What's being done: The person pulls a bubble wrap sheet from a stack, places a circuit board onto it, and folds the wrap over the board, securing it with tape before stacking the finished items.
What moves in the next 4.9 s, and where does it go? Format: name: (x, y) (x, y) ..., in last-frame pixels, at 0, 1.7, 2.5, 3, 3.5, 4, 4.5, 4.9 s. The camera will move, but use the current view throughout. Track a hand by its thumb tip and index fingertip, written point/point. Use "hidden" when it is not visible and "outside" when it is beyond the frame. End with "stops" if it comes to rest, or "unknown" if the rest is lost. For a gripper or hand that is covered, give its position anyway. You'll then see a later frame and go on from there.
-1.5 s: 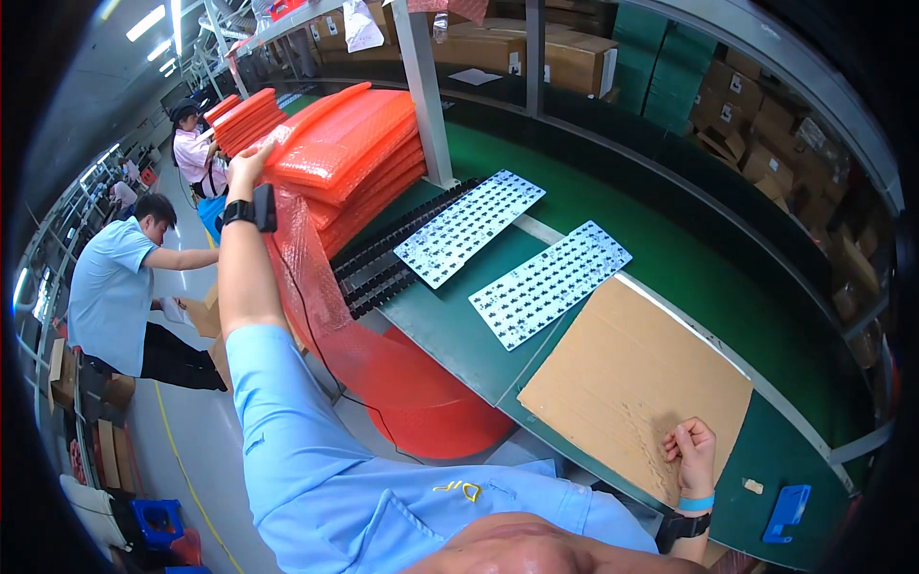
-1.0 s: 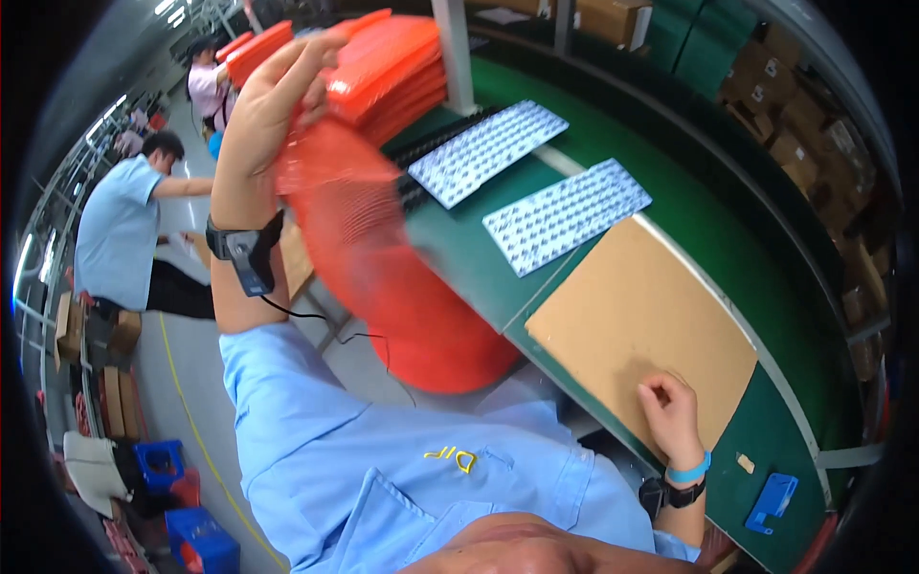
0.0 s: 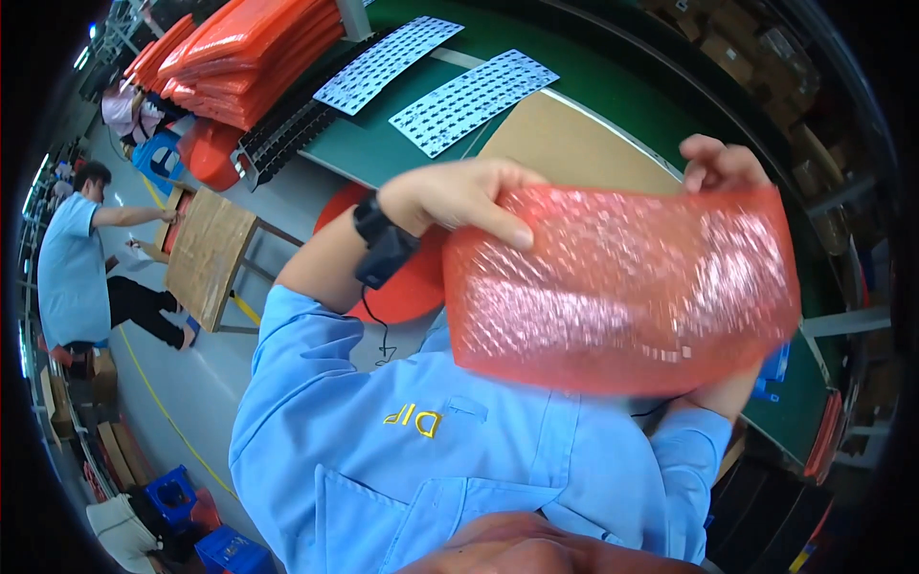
red bubble wrap sheet: (620, 287) (479, 193) (564, 206) (588, 221) (598, 223) (598, 223) (598, 223) (567, 200)
white keyboard circuit board: hidden hidden outside outside outside (497, 1) (694, 60) (699, 253)
left hand: (524, 247)/(561, 227) (204, 229)/(198, 215) (492, 222)/(505, 179) (535, 274)/(536, 219) (479, 33)/(457, 25) (464, 34)/(437, 12) (627, 79)/(611, 63) (647, 179)/(633, 138)

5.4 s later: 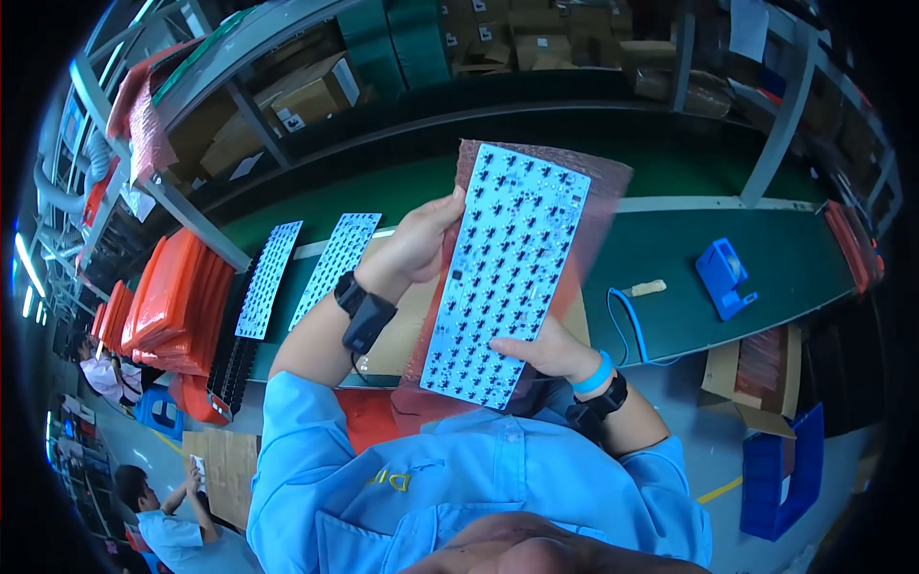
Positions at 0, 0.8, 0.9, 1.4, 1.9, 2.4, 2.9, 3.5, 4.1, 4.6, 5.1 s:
red bubble wrap sheet: (582, 251) (586, 246) (588, 251) (595, 256) (578, 270) (532, 351) (493, 328) (485, 317) (481, 314) (488, 305) (488, 305)
white keyboard circuit board: (507, 273) (492, 283) (494, 289) (496, 287) (477, 286) (524, 226) (611, 148) (480, 285) (488, 270) stops
white keyboard circuit board: (335, 265) (335, 265) (335, 265) (335, 265) (335, 265) (335, 265) (335, 265) (335, 265) (335, 265) (341, 262) (397, 216)
left hand: (457, 186)/(493, 196) (436, 219)/(493, 230) (440, 222)/(496, 232) (461, 258)/(489, 233) (446, 262)/(470, 226) (441, 345)/(463, 295) (396, 417)/(400, 412) (407, 448)/(421, 443) (389, 473)/(395, 468) (356, 290)/(338, 264) (380, 320)/(371, 274)
right hand: (495, 343)/(484, 306) (483, 363)/(470, 328) (482, 365)/(470, 331) (482, 367)/(473, 332) (550, 351)/(550, 327) (571, 163)/(542, 129) (661, 25)/(633, 12) (449, 361)/(451, 343) (453, 351)/(455, 338) (459, 367)/(456, 350) (450, 365)/(446, 334)

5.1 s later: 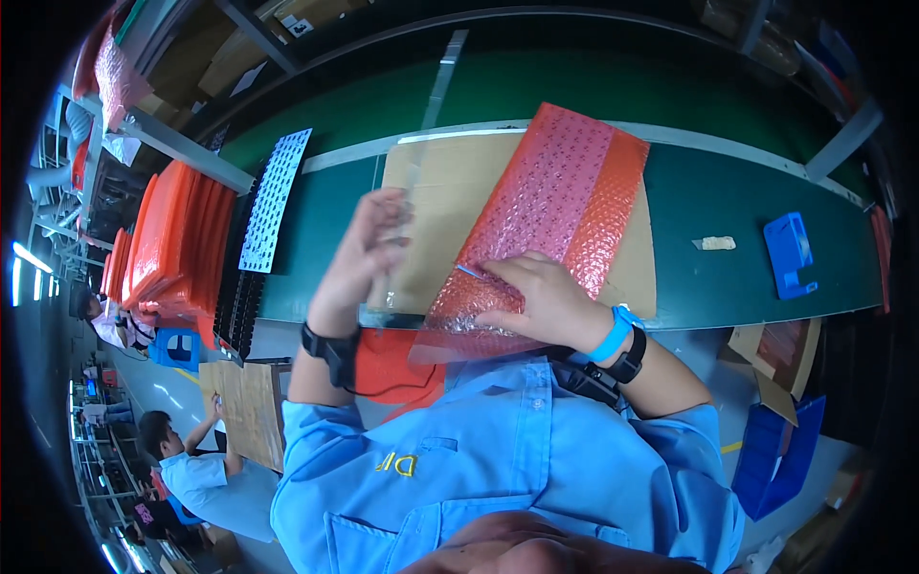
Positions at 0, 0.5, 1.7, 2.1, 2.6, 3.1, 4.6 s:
red bubble wrap sheet: (538, 230) (538, 230) (538, 230) (576, 277) (575, 286) (532, 238) (462, 323)
white keyboard circuit board: (429, 122) (544, 230) (537, 202) (534, 205) (554, 183) (661, 68) (510, 267)
left hand: (409, 255)/(395, 193) (465, 254)/(464, 228) (475, 276)/(468, 256) (478, 282)/(468, 247) (478, 278)/(465, 230) (441, 360)/(441, 348) (336, 393)/(334, 388)
right hand: (492, 308)/(488, 269) (536, 287)/(516, 260) (559, 133)/(582, 105) (551, 133)/(569, 106) (577, 98)/(574, 76) outside (513, 246)/(486, 215)

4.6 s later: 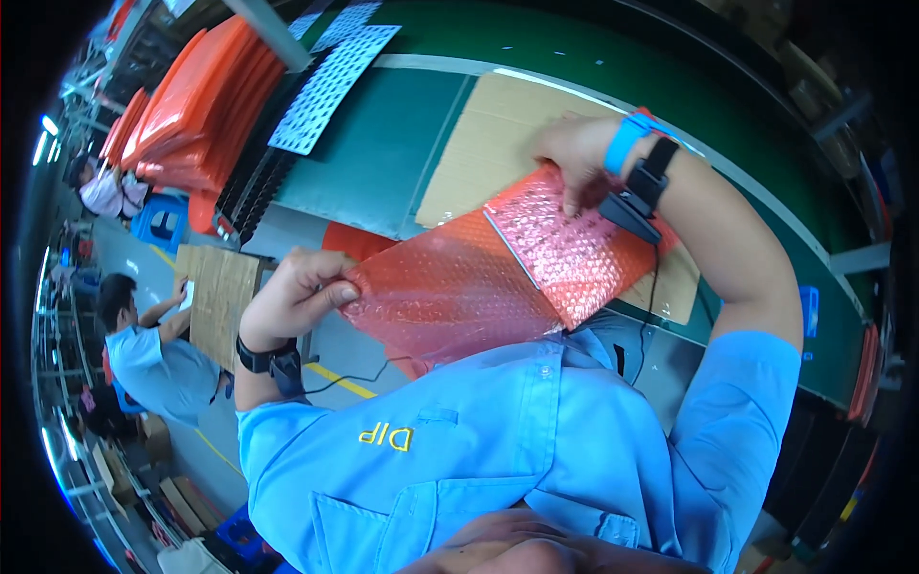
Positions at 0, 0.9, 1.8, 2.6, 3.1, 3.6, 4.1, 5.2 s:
red bubble wrap sheet: (524, 265) (568, 135) (501, 148) (594, 198) (594, 208) (600, 203) stops
white keyboard circuit board: (567, 230) (574, 92) hidden (615, 153) (608, 181) (607, 181) (607, 181) hidden
white keyboard circuit board: (346, 24) (346, 24) (346, 24) (346, 24) (346, 24) (346, 24) (525, 8) (620, 183)
left hand: (364, 302)/(359, 296) (446, 133)/(503, 81) (425, 179)/(441, 135) (492, 208)/(528, 193) (516, 240)/(505, 213) (470, 325)/(481, 314) (514, 47)/(461, 15) (518, 255)/(520, 199)
right hand: (579, 211)/(558, 172) (651, 181)/(642, 168) (582, 90)/(558, 52) (664, 169)/(655, 150) (567, 279)/(573, 222) (554, 292)/(542, 244) (544, 297)/(534, 246) (635, 122)/(647, 105)

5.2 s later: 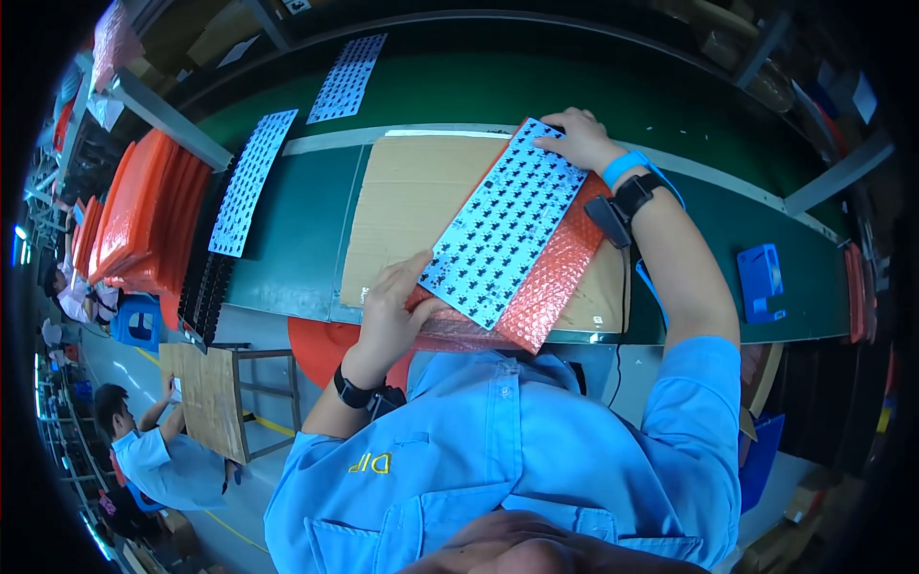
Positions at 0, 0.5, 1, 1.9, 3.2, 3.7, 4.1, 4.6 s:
red bubble wrap sheet: (546, 287) (549, 282) (563, 302) (469, 270) (501, 243) (525, 208) stops
white keyboard circuit board: (505, 224) (497, 221) (529, 199) (530, 107) (525, 181) (546, 170) (546, 170) hidden
white keyboard circuit board: (346, 77) (346, 77) (346, 77) (346, 77) (346, 77) (525, 52) (526, 60) (520, 189)
left hand: (444, 309)/(430, 256) (444, 297)/(435, 267) (443, 305)/(431, 257) (394, 376)/(373, 363) (465, 108)/(440, 98) (525, 100)/(477, 69) (378, 90)/(438, 94) (413, 245)/(416, 205)
right hand: (538, 140)/(548, 118) (545, 138)/(553, 128) (617, 95)/(577, 50) (543, 104)/(517, 84) (440, 255)/(433, 224) (434, 277)/(429, 227) (453, 218)/(461, 178) (572, 80)/(567, 81)

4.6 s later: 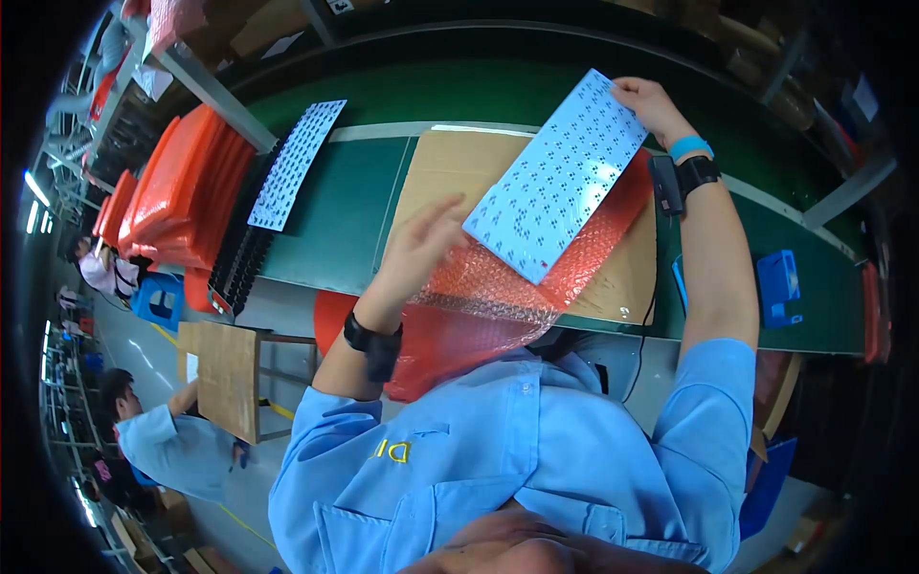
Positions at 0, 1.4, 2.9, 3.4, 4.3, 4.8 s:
red bubble wrap sheet: (538, 294) (540, 290) (498, 254) (513, 251) (510, 244) (510, 244)
white keyboard circuit board: (294, 162) (294, 162) (294, 162) (294, 162) (299, 162) (400, 147)
white keyboard circuit board: (560, 177) (552, 194) (499, 94) (558, 175) (561, 167) (561, 167)
left hand: (457, 228)/(459, 195) (476, 236)/(475, 217) (431, 385)/(437, 372) (415, 314)/(395, 313) (292, 209)/(262, 186) (372, 232)/(434, 190)
right hand: (605, 89)/(600, 90) (604, 127)/(608, 127) (532, 123)/(527, 91) (497, 244)/(502, 212) (487, 236)/(492, 206) (440, 277)/(427, 203)

